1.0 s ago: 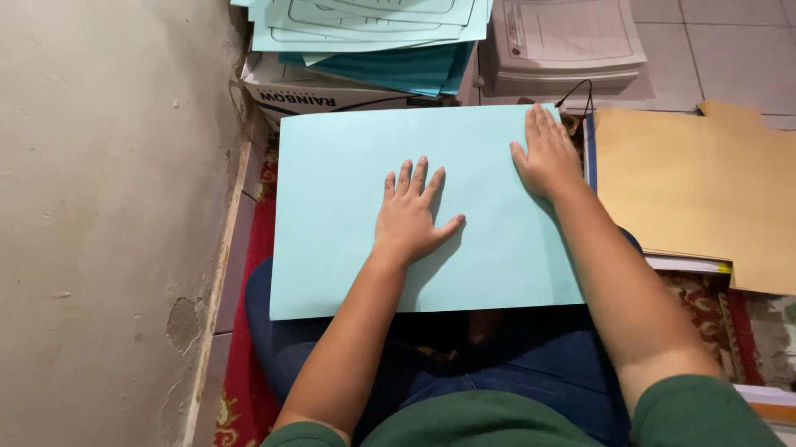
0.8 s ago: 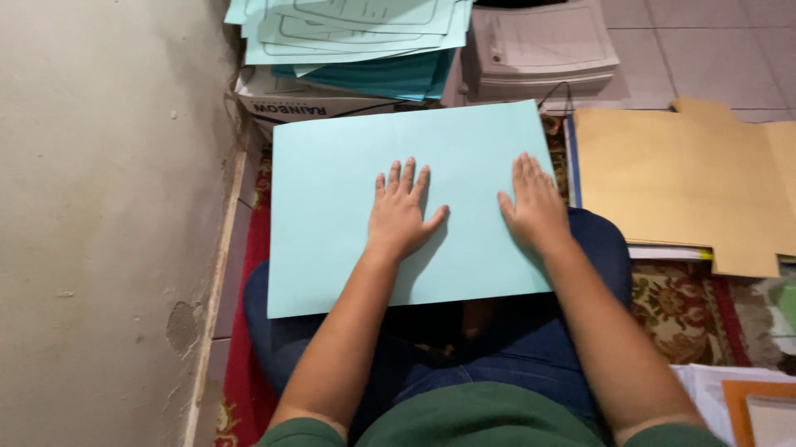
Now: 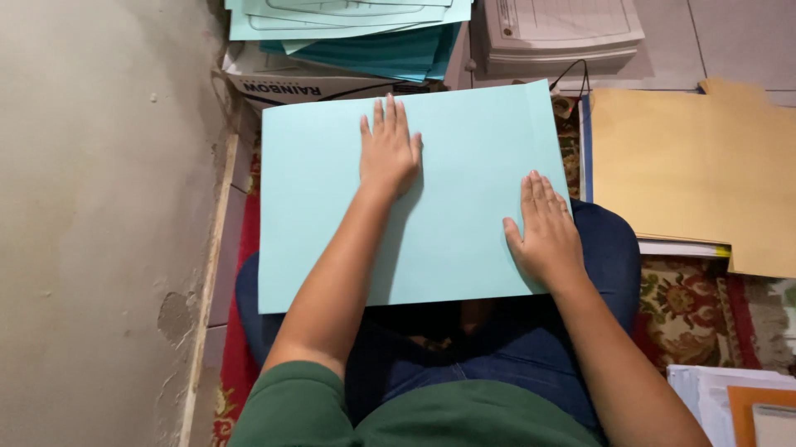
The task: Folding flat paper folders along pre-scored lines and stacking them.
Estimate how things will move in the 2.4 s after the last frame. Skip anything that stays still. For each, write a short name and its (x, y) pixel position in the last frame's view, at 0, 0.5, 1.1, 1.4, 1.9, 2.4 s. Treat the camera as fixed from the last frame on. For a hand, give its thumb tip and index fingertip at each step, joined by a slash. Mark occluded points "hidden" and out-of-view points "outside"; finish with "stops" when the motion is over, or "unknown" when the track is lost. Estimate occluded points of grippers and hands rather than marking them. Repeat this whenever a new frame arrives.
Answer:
left hand: (419, 136)/(400, 107) (431, 236)/(413, 202) (418, 141)/(397, 114) (421, 223)/(409, 188) (395, 142)/(390, 152) (373, 135)/(378, 155)
right hand: (505, 223)/(525, 182) (508, 223)/(527, 183) (508, 221)/(527, 181) (506, 222)/(525, 182) (502, 217)/(516, 178) (430, 22)/outside

